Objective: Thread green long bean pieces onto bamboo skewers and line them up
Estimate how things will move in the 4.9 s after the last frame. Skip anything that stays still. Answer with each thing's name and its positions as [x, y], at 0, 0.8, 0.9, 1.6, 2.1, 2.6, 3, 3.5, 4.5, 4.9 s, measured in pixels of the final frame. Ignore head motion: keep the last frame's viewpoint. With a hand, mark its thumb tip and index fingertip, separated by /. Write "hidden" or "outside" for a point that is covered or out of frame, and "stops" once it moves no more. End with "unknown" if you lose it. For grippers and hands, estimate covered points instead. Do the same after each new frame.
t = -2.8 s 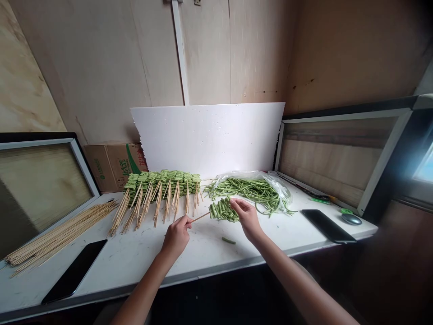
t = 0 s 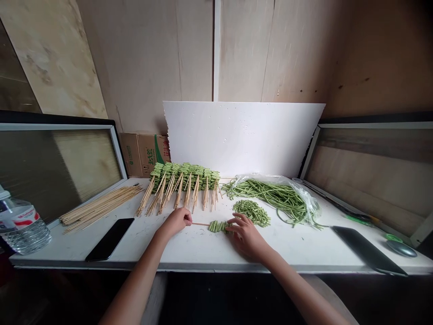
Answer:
right hand: [236, 233]/[224, 231] [226, 237]/[219, 231] [226, 237]/[219, 231] [220, 241]/[217, 232] [220, 241]/[216, 231] [220, 242]/[217, 234] [224, 233]/[221, 225] [256, 201]/[234, 200] [351, 220]/[374, 227] [347, 222]/[364, 226]

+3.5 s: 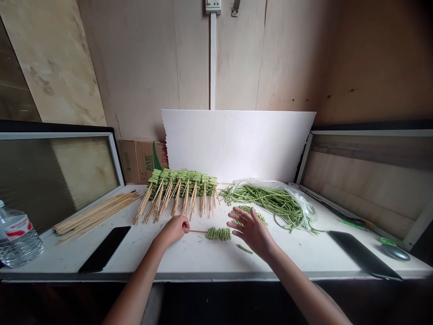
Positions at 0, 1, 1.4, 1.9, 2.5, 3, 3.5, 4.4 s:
right hand: [253, 207]/[231, 206] [345, 224]/[367, 231] [342, 226]/[358, 230] [352, 224]/[362, 224] [385, 235]/[367, 252] [380, 236]/[367, 257] [379, 237]/[365, 256] [332, 224]/[355, 225]

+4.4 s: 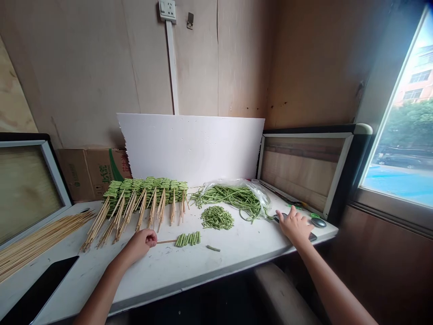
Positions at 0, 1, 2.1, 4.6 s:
right hand: [279, 209]/[294, 206] [277, 209]/[287, 204] [313, 207]/[313, 212] [308, 209]/[299, 226]

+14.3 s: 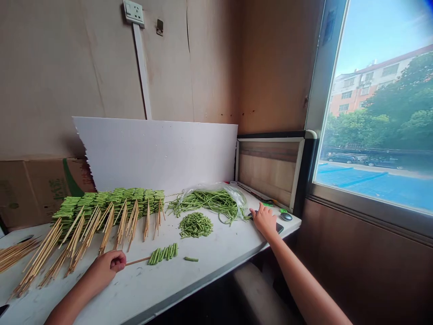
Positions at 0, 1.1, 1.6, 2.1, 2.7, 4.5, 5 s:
right hand: [252, 208]/[261, 203] [251, 209]/[259, 205] [268, 206]/[267, 208] [273, 207]/[268, 213] [272, 204]/[268, 221] [271, 207]/[267, 212] [271, 210]/[271, 210]

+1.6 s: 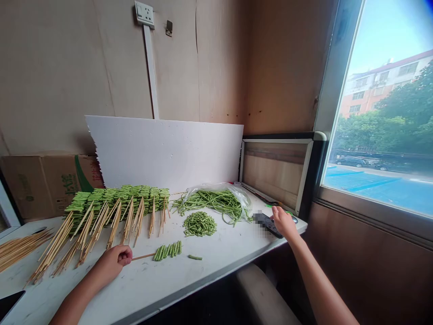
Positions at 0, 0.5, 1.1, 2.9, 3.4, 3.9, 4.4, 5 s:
right hand: [273, 208]/[272, 210] [278, 209]/[274, 215] [277, 206]/[273, 224] [277, 209]/[272, 214] [276, 212]/[276, 212] [258, 210]/[266, 208] [257, 209]/[262, 208] [244, 202]/[244, 201]

